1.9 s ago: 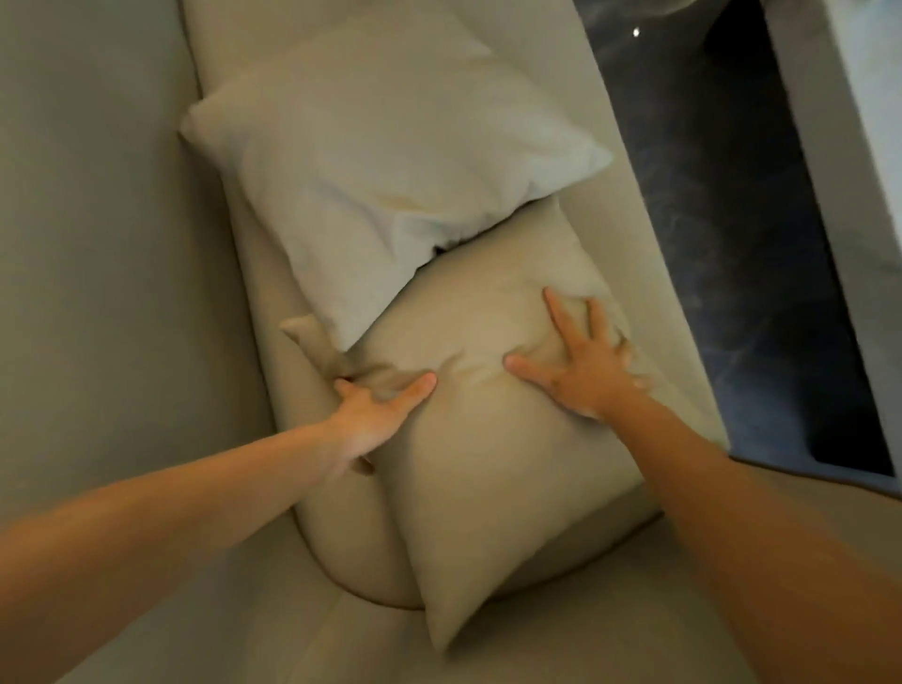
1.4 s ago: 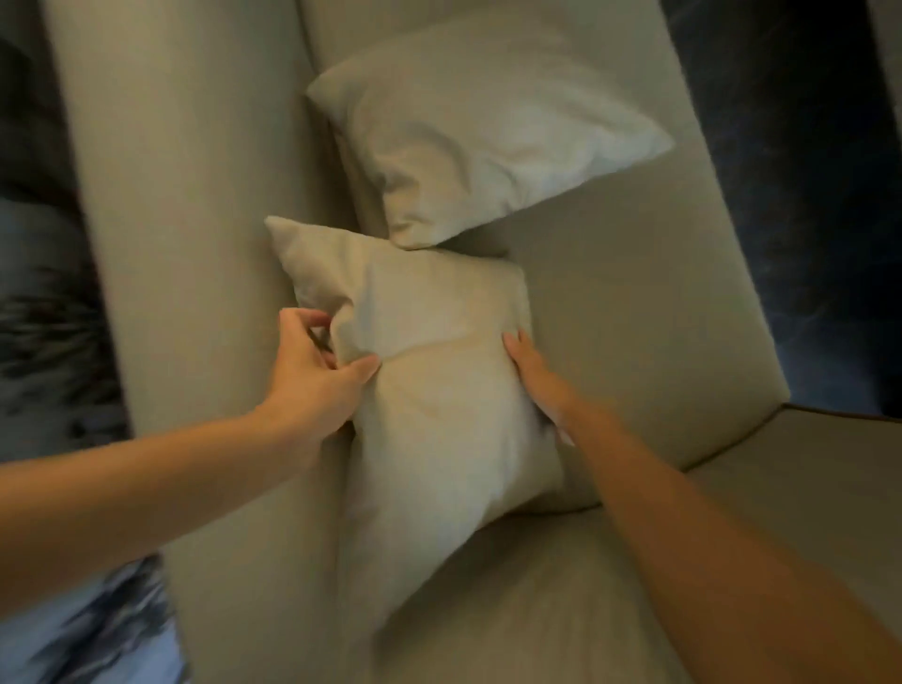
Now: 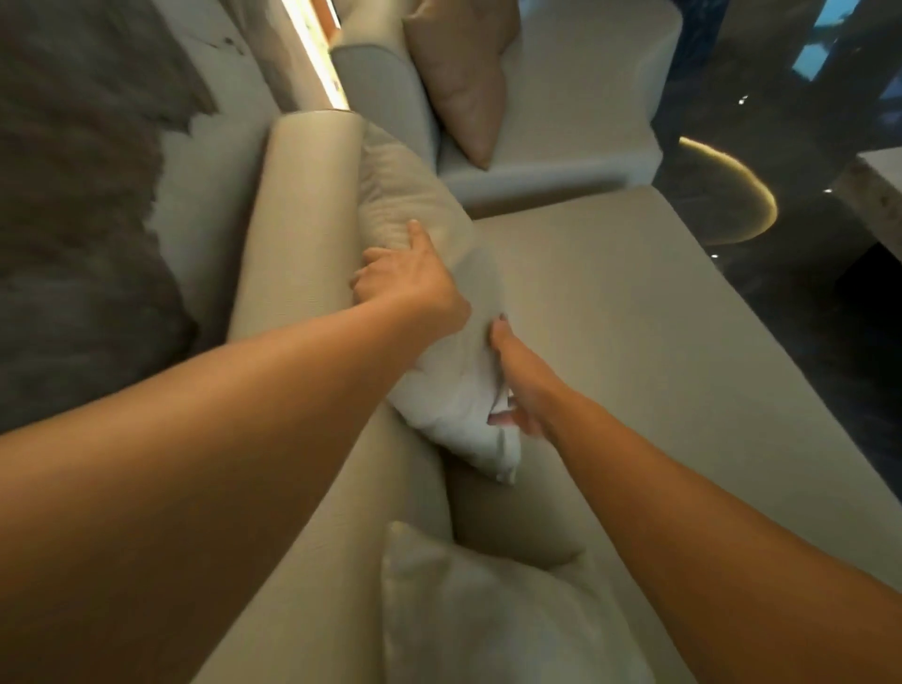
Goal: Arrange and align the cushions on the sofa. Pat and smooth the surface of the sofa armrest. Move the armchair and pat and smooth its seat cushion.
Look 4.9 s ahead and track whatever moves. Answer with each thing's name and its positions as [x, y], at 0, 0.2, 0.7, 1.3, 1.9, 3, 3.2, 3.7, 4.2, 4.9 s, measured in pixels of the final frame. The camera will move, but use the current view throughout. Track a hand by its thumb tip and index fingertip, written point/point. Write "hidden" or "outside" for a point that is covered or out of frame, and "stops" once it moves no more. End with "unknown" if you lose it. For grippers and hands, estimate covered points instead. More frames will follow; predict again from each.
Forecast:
beige cushion: [500, 621] [500, 621] outside outside stops
light beige cushion: [440, 303] [451, 295] [458, 261] stops
left hand: [465, 297]/[411, 215] [459, 324]/[418, 253] outside/[366, 659] unknown
right hand: [499, 314]/[507, 325] [485, 314]/[507, 312] [527, 679]/[518, 592] unknown

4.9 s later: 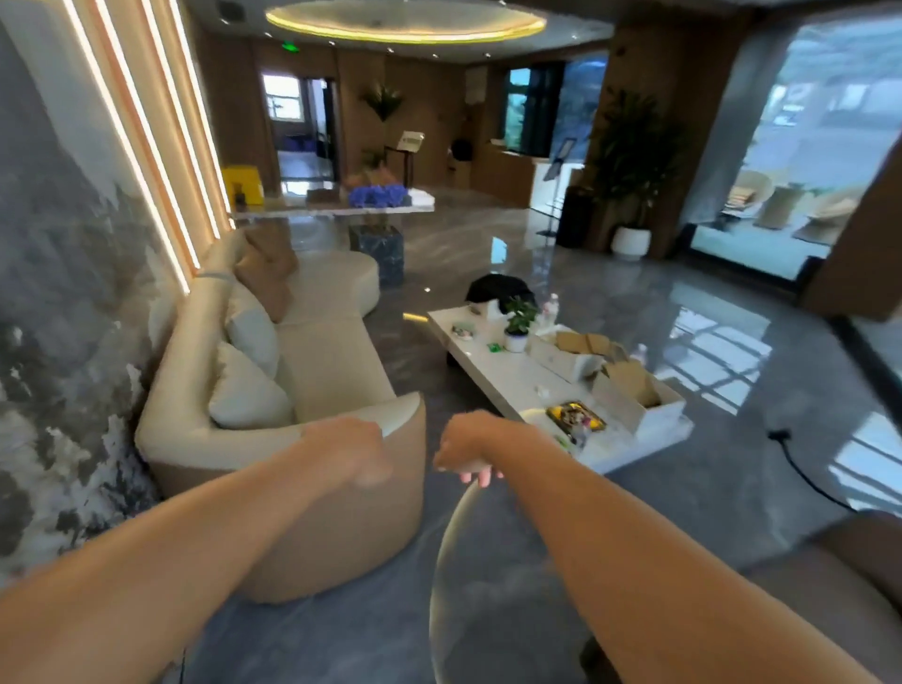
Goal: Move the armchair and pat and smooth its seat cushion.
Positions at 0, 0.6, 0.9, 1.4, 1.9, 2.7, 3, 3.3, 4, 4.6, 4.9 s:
brown leather armchair: [832, 592] [832, 592] [832, 592] [832, 592] [832, 592] outside hidden hidden hidden hidden outside
left hand: [379, 455]/[366, 438] outside outside unknown
right hand: [440, 461]/[459, 465] outside unknown

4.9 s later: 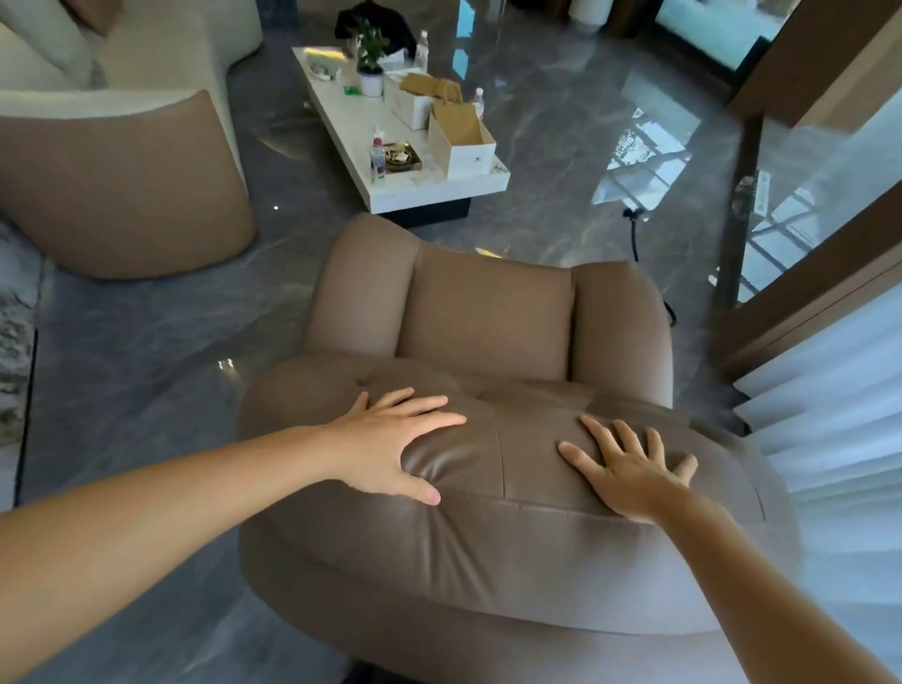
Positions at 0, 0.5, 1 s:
brown leather armchair: [500, 430] [457, 428] [413, 403]
left hand: [439, 497]/[464, 414] [306, 408]/[364, 353] [211, 301]/[281, 274]
right hand: [568, 441]/[585, 410] [442, 392]/[495, 388] [321, 328]/[386, 350]

